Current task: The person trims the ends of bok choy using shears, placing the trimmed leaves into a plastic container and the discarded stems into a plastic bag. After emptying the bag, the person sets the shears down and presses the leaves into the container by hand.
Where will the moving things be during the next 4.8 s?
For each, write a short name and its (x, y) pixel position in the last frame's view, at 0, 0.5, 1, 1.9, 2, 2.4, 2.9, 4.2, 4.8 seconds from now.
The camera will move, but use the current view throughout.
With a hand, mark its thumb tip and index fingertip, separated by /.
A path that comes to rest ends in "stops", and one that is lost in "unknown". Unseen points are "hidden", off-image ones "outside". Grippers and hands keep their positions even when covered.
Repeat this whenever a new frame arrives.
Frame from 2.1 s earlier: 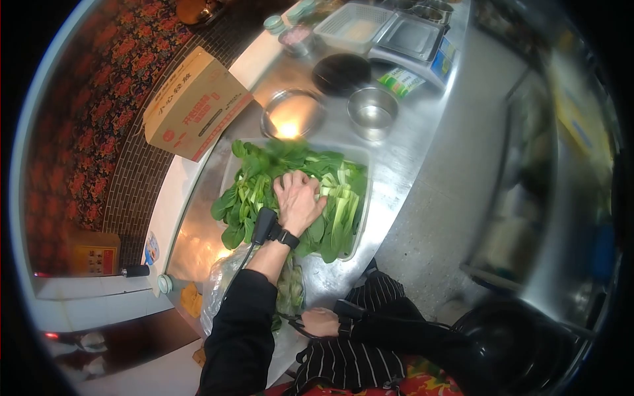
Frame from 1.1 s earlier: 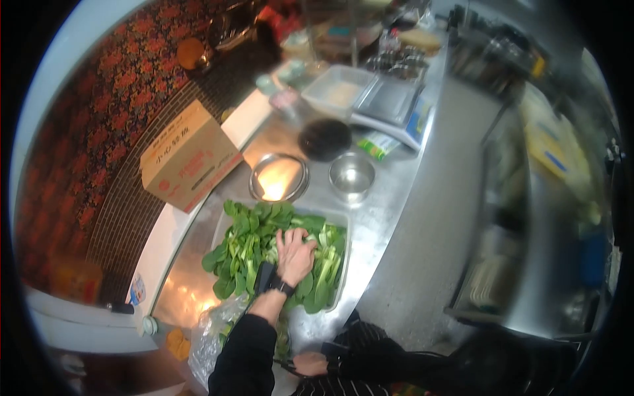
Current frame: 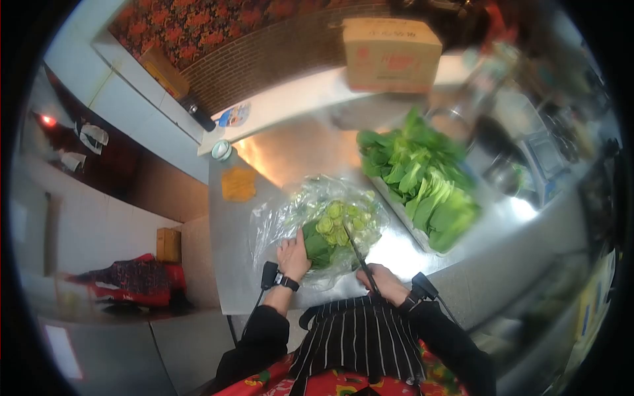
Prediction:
black-handled kitchen shears: (363, 263) (350, 265) (345, 261) (359, 262) (360, 263) (366, 263) (359, 262) (359, 277) (389, 261)
whole bok choy head: (317, 244) (292, 233) (298, 242) (420, 171) (424, 171) hidden hidden hidden hidden
small bunch of bok choy leaves: hidden hidden hidden hidden (311, 263) (316, 262) (291, 238) (353, 206) hidden
left hand: (307, 258)/(299, 228) (289, 235)/(286, 225) (301, 241)/(304, 234) (423, 177)/(425, 182) (431, 196)/(430, 200) (311, 265)/(304, 254) (297, 253)/(292, 243) (347, 211)/(351, 202) (339, 262)/(328, 244)
right hand: (358, 273)/(364, 281) (345, 282)/(351, 288) (340, 274)/(345, 283) (340, 271)/(339, 269) (349, 268)/(345, 271) (357, 268)/(362, 279) (352, 272)/(357, 280) (347, 274)/(355, 286) (381, 268)/(382, 278)

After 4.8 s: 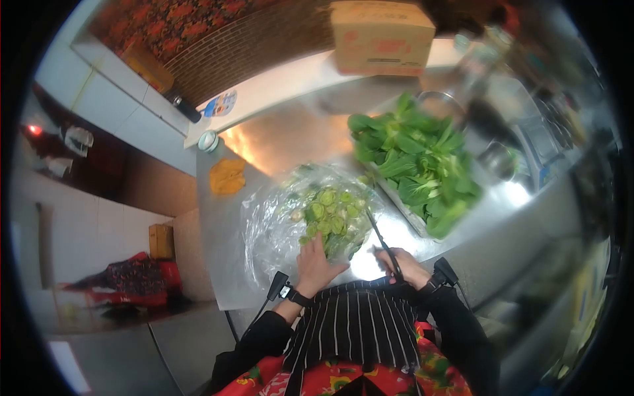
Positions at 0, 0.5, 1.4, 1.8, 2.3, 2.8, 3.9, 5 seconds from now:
black-handled kitchen shears: (386, 248) (396, 240) (373, 252) stops
clear plastic bag with bok choy stems: (309, 220) (305, 217) (280, 225) (279, 230) (291, 225) (268, 238) (285, 222) (310, 227)
plastic container of bok choy leaves: (416, 166) (416, 166) (416, 166) (416, 166) (416, 166) (416, 166) (416, 166) (429, 195)
cut bok choy stem end: hidden hidden (353, 201) (335, 200) (334, 194) hidden hidden hidden
left hand: (334, 251)/(322, 234) (306, 243)/(314, 232) (286, 305)/(292, 297) (268, 280)/(266, 272) (239, 262)/(237, 263) (197, 249)/(196, 243) (228, 258)/(222, 243) (462, 216)/(440, 190)
right hand: (378, 256)/(380, 266) (388, 252)/(397, 251) (366, 206)/(371, 207) (330, 211)/(330, 204) (327, 203)/(340, 190) (305, 199)/(305, 202) (447, 246)/(432, 251) (482, 242)/(480, 239)

